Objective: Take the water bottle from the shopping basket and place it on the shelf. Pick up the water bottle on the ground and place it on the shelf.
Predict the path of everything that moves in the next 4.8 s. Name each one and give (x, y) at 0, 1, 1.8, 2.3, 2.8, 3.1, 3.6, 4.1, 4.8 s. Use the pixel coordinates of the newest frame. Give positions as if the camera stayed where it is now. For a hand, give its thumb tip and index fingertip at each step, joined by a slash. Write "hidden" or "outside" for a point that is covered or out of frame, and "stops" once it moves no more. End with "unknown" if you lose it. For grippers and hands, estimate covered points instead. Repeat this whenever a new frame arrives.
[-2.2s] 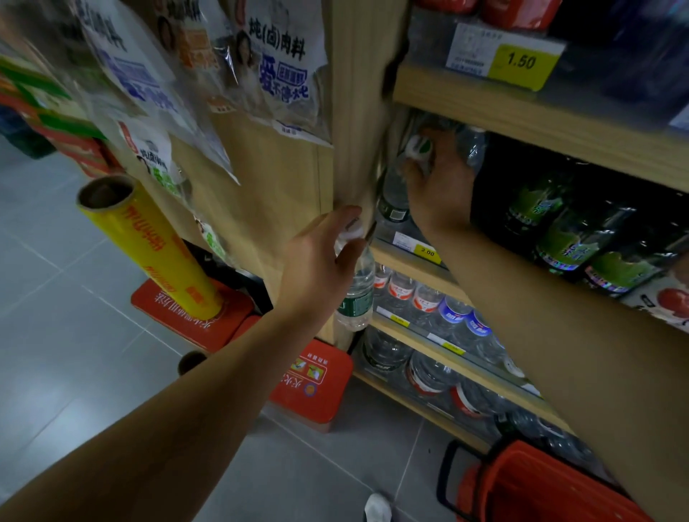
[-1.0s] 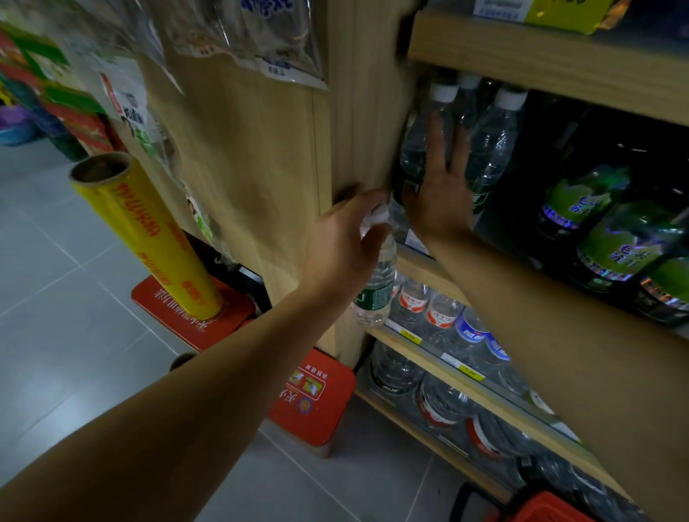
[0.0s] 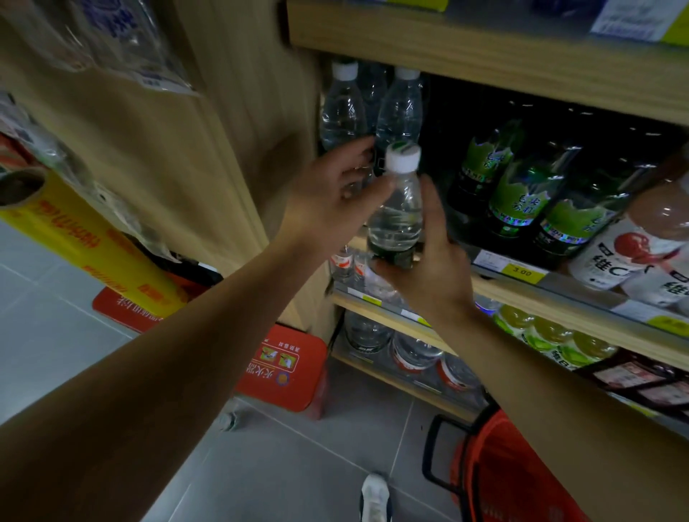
white-capped water bottle with dark green label: (395, 215) (402, 142) (380, 142) (361, 184) stops
green-capped water bottle with white and green label: (228, 420) (228, 420) (228, 420) (228, 420) (228, 420) (228, 420) (228, 420) (228, 420) outside
left hand: (390, 183)/(369, 141) (376, 235)/(346, 170) (366, 260)/(347, 192) (311, 391)/(295, 311) (193, 511)/(172, 439) (161, 497)/(145, 447) (196, 449)/(194, 417) (214, 427)/(214, 416) outside
right hand: (373, 255)/(429, 178) (384, 181)/(442, 116) (368, 201)/(414, 146) (341, 358)/(368, 302) (236, 488)/(253, 416) (207, 494)/(219, 439) (216, 459)/(228, 424) (228, 448)/(244, 418) outside

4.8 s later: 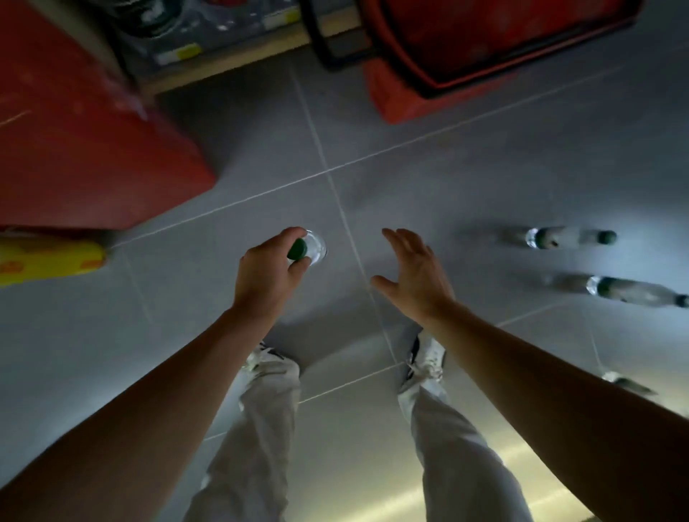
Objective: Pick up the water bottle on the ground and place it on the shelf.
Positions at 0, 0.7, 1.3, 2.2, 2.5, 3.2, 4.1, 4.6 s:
green-capped water bottle with white and green label: (307, 249) (603, 267) (580, 209) outside outside hidden hidden hidden
green-capped water bottle with white and green label: (568, 237) (568, 237) (555, 243) (665, 242) outside hidden hidden hidden
left hand: (307, 260)/(301, 235) (595, 270)/(608, 250) (578, 216)/(584, 203) outside outside unknown
right hand: (372, 275)/(388, 226) (625, 318)/(660, 294) (591, 246)/(603, 227) outside outside unknown

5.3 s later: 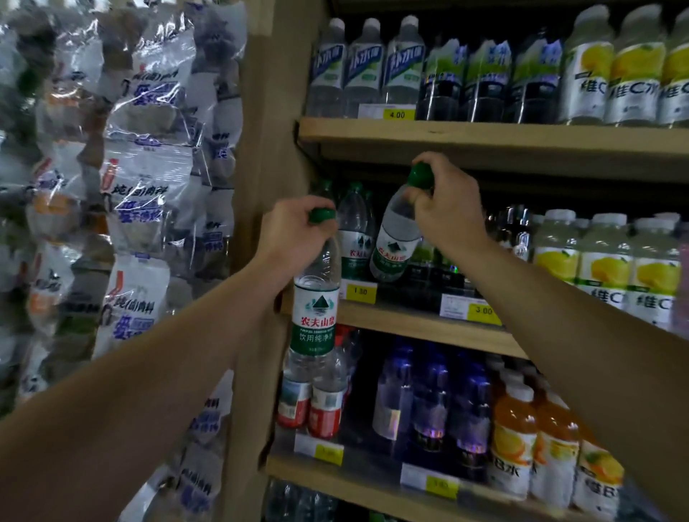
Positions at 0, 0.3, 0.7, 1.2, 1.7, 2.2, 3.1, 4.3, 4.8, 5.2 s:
green-capped water bottle with white and green label: (317, 296) (319, 278) (318, 272) (316, 276) (318, 275) (312, 278) (377, 210) (383, 244) (386, 242) (390, 244)
green-capped water bottle with white and green label: (399, 228) (392, 240) (383, 243) (383, 249) (381, 247) (382, 241) hidden hidden hidden hidden
left hand: (335, 221)/(334, 201) (335, 208)/(334, 192) (338, 210)/(339, 196) (335, 212)/(336, 198) (338, 215)/(339, 199) (335, 215)/(333, 200) (388, 143)/(380, 119) (400, 228)/(398, 179) (378, 279)/(396, 219) (382, 277)/(396, 222)
right hand: (411, 188)/(413, 163) (394, 182)/(404, 163) (370, 198)/(390, 173) (365, 243)/(377, 188) (386, 273)/(372, 218) (385, 263)/(370, 220) (408, 225)/(424, 172) (412, 236)/(431, 190) (412, 242)/(429, 196) (415, 246)/(432, 200)

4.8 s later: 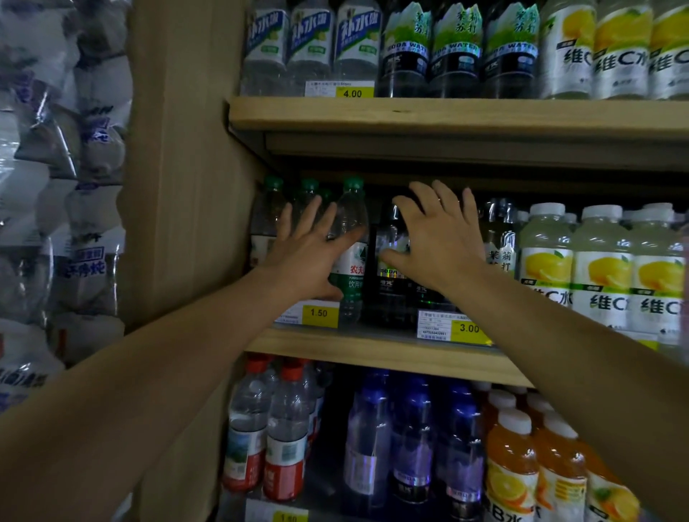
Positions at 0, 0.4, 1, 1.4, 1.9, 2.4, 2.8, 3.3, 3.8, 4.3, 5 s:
green-capped water bottle with white and green label: (349, 250) (355, 252) (361, 249) (333, 274) stops
left hand: (343, 295)/(360, 220) (348, 291)/(361, 225) (356, 284)/(359, 221) (358, 395)/(338, 327) unknown
right hand: (381, 248)/(397, 191) (384, 252)/(402, 195) (390, 265)/(405, 207) (394, 396)/(419, 318) unknown

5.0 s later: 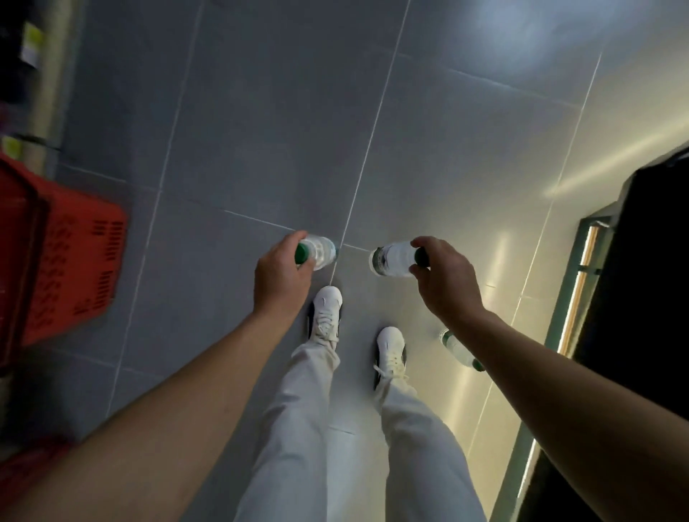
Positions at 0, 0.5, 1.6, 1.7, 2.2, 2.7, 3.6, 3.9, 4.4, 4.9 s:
green-capped water bottle with white and green label: (317, 253) outside hidden hidden hidden hidden hidden hidden hidden hidden
green-capped water bottle with white and green label: (397, 259) (256, 474) hidden hidden hidden hidden hidden hidden hidden hidden
left hand: (307, 260)/(303, 236) outside unknown
right hand: (415, 267)/(416, 243) (239, 518)/(194, 466) unknown

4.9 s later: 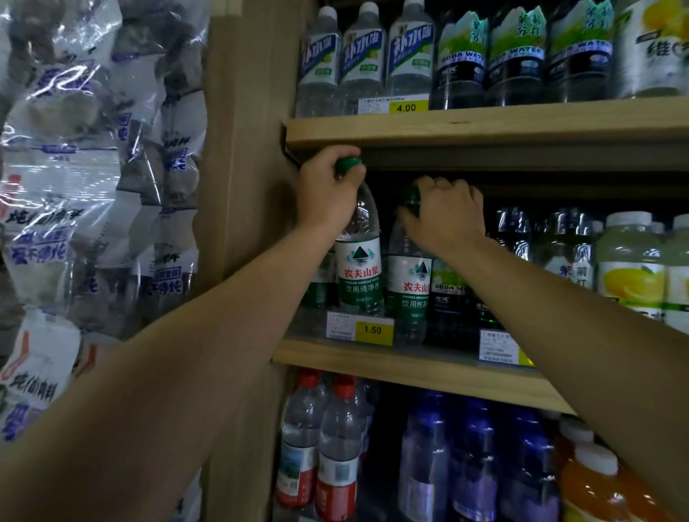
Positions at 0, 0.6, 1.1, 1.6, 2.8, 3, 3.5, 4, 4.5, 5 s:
green-capped water bottle with white and green label: (358, 242) (365, 261) (363, 258) (352, 275) hidden hidden hidden hidden hidden hidden
green-capped water bottle with white and green label: (409, 269) (410, 268) (407, 269) (401, 281) hidden hidden hidden hidden hidden hidden
left hand: (361, 166)/(363, 150) (384, 219)/(372, 206) (375, 220)/(351, 201) (463, 473)/(440, 404) unknown
right hand: (400, 207)/(421, 186) (401, 210)/(417, 188) (400, 220)/(418, 184) (504, 508)/(527, 446) unknown

